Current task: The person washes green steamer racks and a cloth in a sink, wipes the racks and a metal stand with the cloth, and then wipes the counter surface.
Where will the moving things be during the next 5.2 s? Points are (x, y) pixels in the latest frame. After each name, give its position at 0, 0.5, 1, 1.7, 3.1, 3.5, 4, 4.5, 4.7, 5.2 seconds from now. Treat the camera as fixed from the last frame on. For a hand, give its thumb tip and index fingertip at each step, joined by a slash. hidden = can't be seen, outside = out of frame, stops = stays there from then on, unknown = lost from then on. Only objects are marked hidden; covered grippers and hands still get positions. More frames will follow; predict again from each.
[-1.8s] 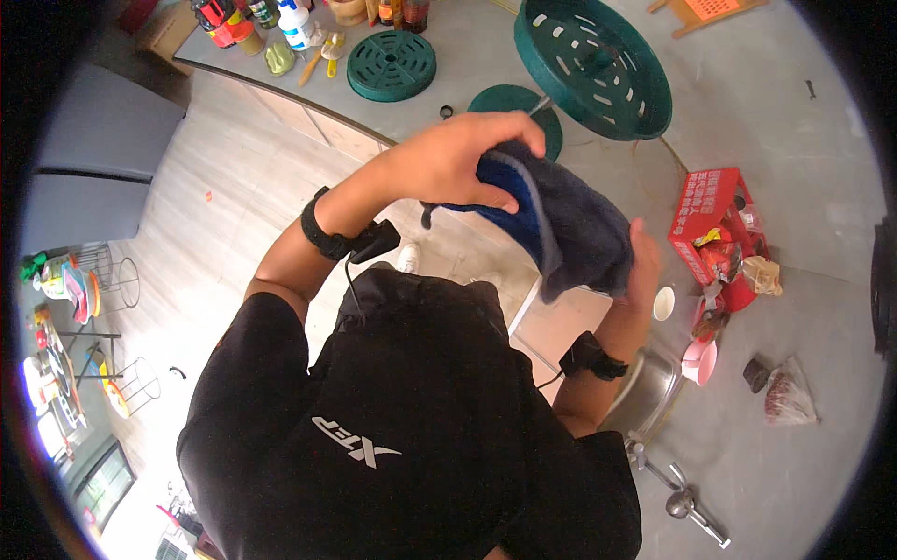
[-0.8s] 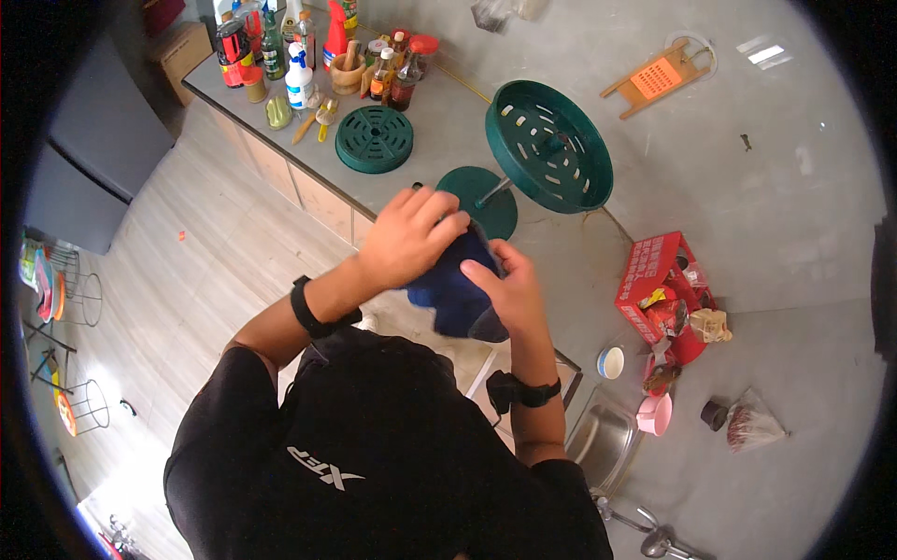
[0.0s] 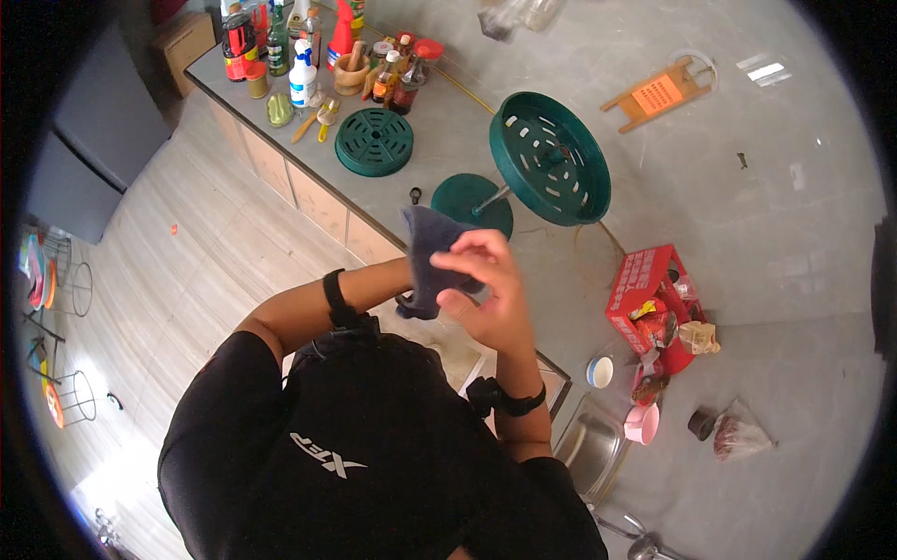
blue-gray cloth: (435, 259) (424, 243) (403, 241) (381, 223) (414, 130) (418, 135) (366, 163) (427, 261) (441, 272) (422, 286)
large green slotted steamer rack: (551, 158) (551, 158) (551, 158) (555, 158) (590, 121) (581, 162) (520, 208) (486, 296) (492, 297) (529, 290)
left hand: (473, 252)/(489, 244) (450, 238)/(462, 225) (444, 243)/(442, 228) (411, 221)/(429, 196) (457, 117)/(461, 79) (459, 119)/(475, 88) (435, 143)/(457, 115) (449, 270)/(475, 256) (477, 289)/(499, 278) (461, 306)/(500, 275)
right hand: (444, 289)/(448, 246) (406, 258)/(445, 197) (573, 228)/(529, 217) (579, 213)/(578, 189) (545, 233)/(571, 197) (586, 257)/(607, 228) (593, 267)/(610, 247) (557, 287)/(548, 254) (540, 286)/(525, 255) (596, 281)/(598, 259)

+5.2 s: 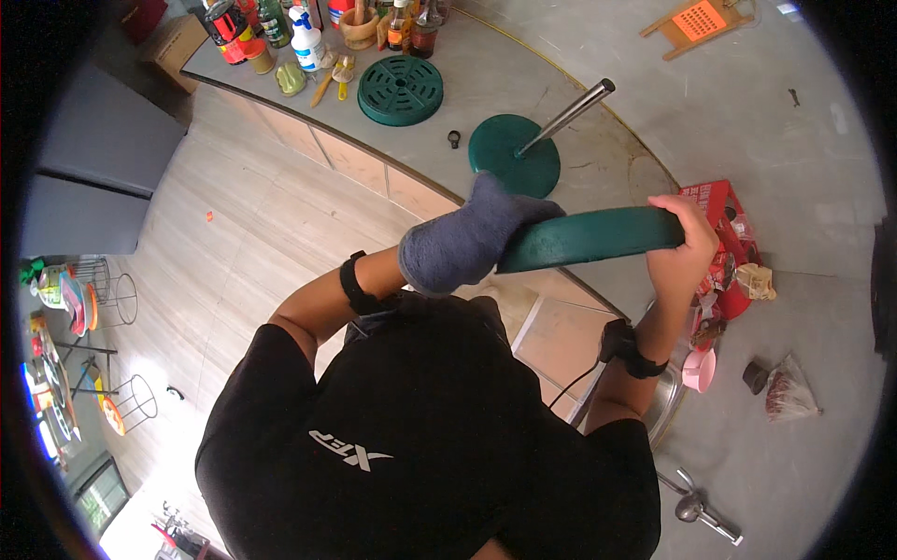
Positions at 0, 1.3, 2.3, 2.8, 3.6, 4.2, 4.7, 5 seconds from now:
blue-gray cloth: (469, 238) (500, 214) (542, 181) (417, 177) (505, 232) (464, 212) (451, 160) (491, 144)
large green slotted steamer rack: (589, 238) (615, 216) (602, 204) (564, 196) (556, 247) (588, 241) (587, 202) (589, 176)
left hand: (514, 256)/(554, 219) (539, 205)/(550, 188) (575, 199)/(573, 177) (479, 173)/(469, 126) (513, 245)/(531, 221) (498, 236)/(515, 178) (510, 156)/(523, 116) (518, 168)/(527, 145)
right hand: (659, 225)/(661, 200) (669, 202)/(716, 190) (618, 194)/(652, 162) (598, 262)/(635, 239) (557, 250)/(569, 220) (640, 265)/(672, 266) (692, 269)/(680, 241) (679, 238)/(658, 210)

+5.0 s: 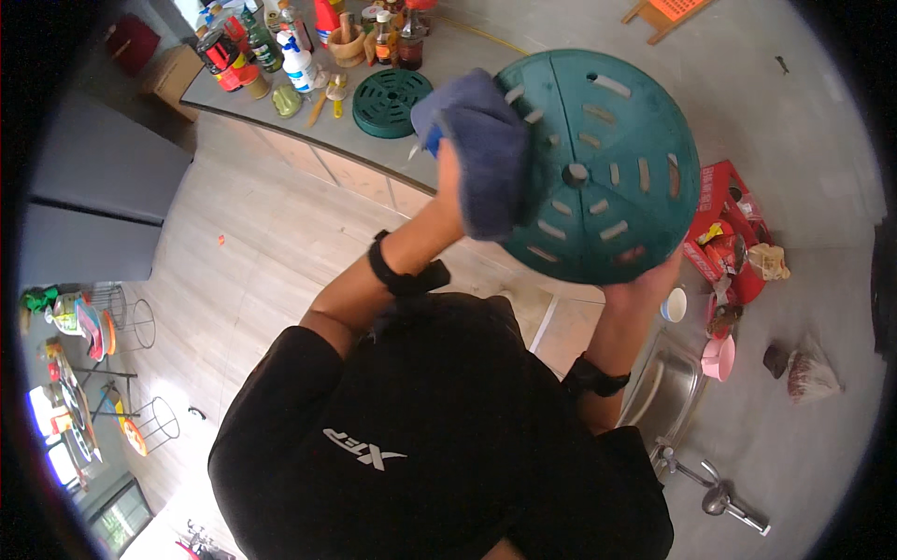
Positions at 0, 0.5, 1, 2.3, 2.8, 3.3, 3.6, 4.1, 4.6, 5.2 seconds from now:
blue-gray cloth: (484, 147) (520, 104) (512, 135) (417, 74) (565, 199) (544, 163) (559, 208) (453, 57) (530, 153) (350, 78)
large green slotted steamer rack: (582, 168) (591, 136) (576, 98) (589, 96) (641, 97) (632, 59) (695, 65) (628, 80) (551, 44) (499, 118)
left hand: (512, 168)/(519, 145) (573, 151)/(567, 106) (586, 168)/(583, 100) (492, 94)/(477, 67) (585, 267)/(610, 208) (599, 284)/(638, 189) (590, 301)/(618, 207) (554, 103)/(540, 49) (587, 232)/(596, 177) (389, 60)/(407, 61)
right hand: (679, 221)/(655, 195) (645, 212)/(612, 201) (633, 207)/(605, 224) (726, 207)/(692, 150) (757, 234)/(723, 165) (765, 227)/(734, 157) (771, 225)/(761, 167) (725, 222)/(701, 179) (661, 206)/(608, 174) (460, 238)/(514, 235)

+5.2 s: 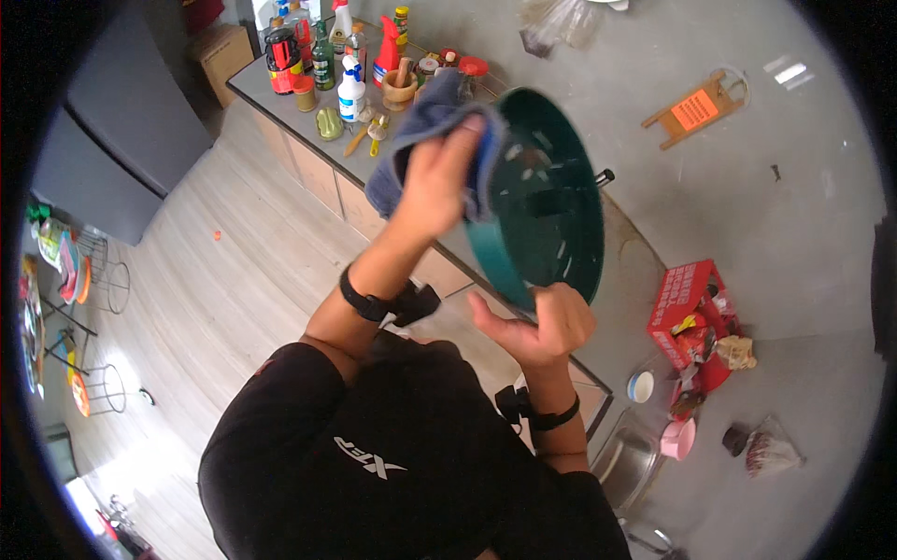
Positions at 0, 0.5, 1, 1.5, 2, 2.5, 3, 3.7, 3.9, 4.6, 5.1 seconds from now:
blue-gray cloth: (428, 133) (284, 198) (253, 196) (225, 209) (271, 191) (375, 130) (462, 170) (433, 126) (389, 104) (380, 123) (394, 145)
large green slotted steamer rack: (540, 203) (459, 249) (491, 164) (511, 135) (523, 138) (534, 146) (608, 241) (507, 160) (471, 122) (431, 115) (435, 149)
metal pole stand with green base: (604, 178) (604, 178) (604, 178) (604, 178) (604, 178) (604, 178) (604, 178) (604, 178) (604, 178) (531, 139) (520, 163)
left hand: (468, 130)/(477, 133) (312, 221)/(309, 195) (246, 197)/(229, 179) (232, 202)/(218, 183) (258, 199)/(243, 175) (376, 149)/(382, 124) (459, 191)/(490, 165) (447, 131)/(461, 114) (405, 107)/(416, 79) (390, 117)/(391, 109) (396, 199)/(406, 187)
right hand: (486, 295)/(531, 301) (476, 283)/(493, 285) (496, 177)/(510, 201) (487, 142)/(506, 162) (494, 142)/(511, 158) (544, 163)/(547, 180) (644, 319)/(647, 292) (570, 230)/(557, 222) (543, 240)/(535, 243) (565, 213)/(566, 225) (563, 220)/(558, 226)

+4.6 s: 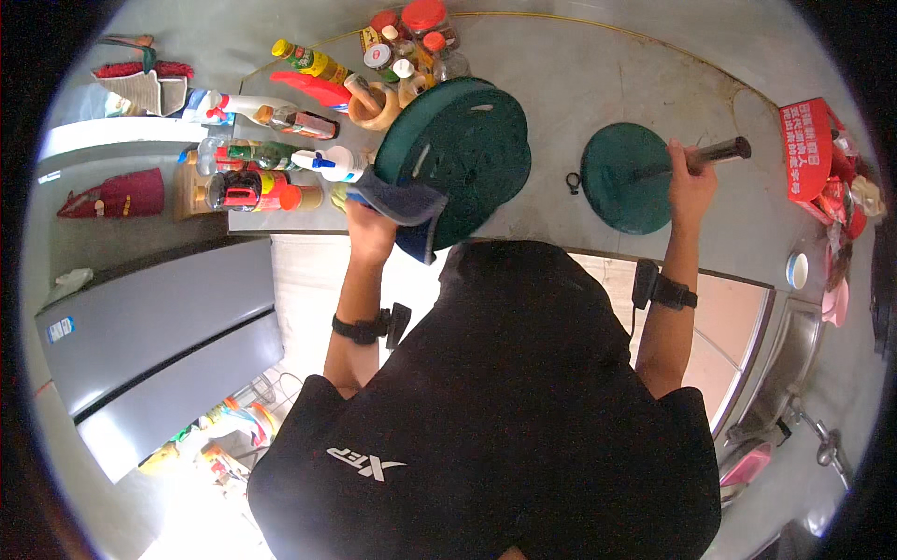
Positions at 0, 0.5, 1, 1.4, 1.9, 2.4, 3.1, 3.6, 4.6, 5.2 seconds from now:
blue-gray cloth: (406, 210) (437, 188) (455, 184) (405, 225) (303, 246) (371, 249) (605, 77) (710, 234) (610, 151) (536, 139)
large green slotted steamer rack: (451, 161) (485, 166) (489, 159) (490, 171) (493, 165) (516, 149) (258, 79) (622, 23) (490, 228) (381, 180)
metal pole stand with green base: (631, 178) (628, 185) (628, 192) (626, 211) stops
left hand: (409, 197)/(399, 177) (488, 244)/(489, 227) (506, 235)/(496, 214) (419, 242)/(398, 203) (300, 267)/(263, 239) (378, 204)/(349, 159) (642, 61)/outside (661, 232)/(708, 179) (583, 36)/outside (616, 164)/(668, 67)
right hand: (675, 143)/(680, 152) (674, 146)/(672, 155) (671, 151)/(674, 160) (673, 195)/(691, 209) (551, 148)/(570, 139) (621, 156)/(628, 128) (655, 140)/(711, 77) (831, 173)/(827, 108) (769, 236)/(800, 154) (695, 172)/(716, 113)

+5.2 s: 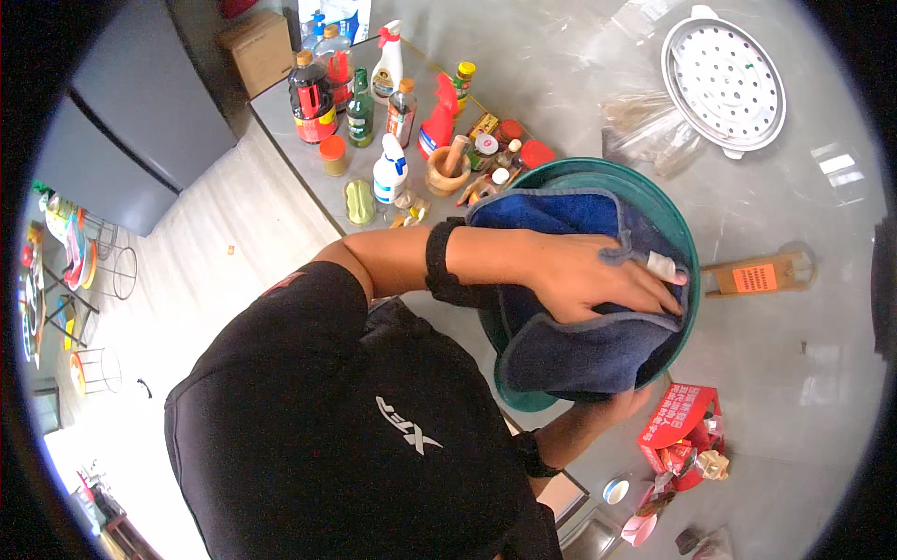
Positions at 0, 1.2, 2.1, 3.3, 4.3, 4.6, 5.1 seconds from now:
blue-gray cloth: (589, 301) (389, 242) (545, 311) (552, 217) (584, 267) (580, 275) (588, 281)
large green slotted steamer rack: (596, 273) (491, 276) (504, 300) stops
metal pole stand with green base: (524, 392) (524, 392) (552, 370) (678, 416) (679, 349) (671, 357) (720, 348)
left hand: (618, 337)/(664, 317) (359, 279)/(368, 244) (551, 334)/(568, 318) (557, 277)/(568, 271) (619, 289)/(612, 278) (594, 283)/(604, 266) (614, 301)/(634, 270)
right hand: (621, 370)/(648, 350) (494, 301)/(492, 302) (549, 359)/(558, 364) (625, 430)/(612, 422) (598, 391)/(622, 388) (659, 380)/(647, 371) (668, 393)/(651, 382)

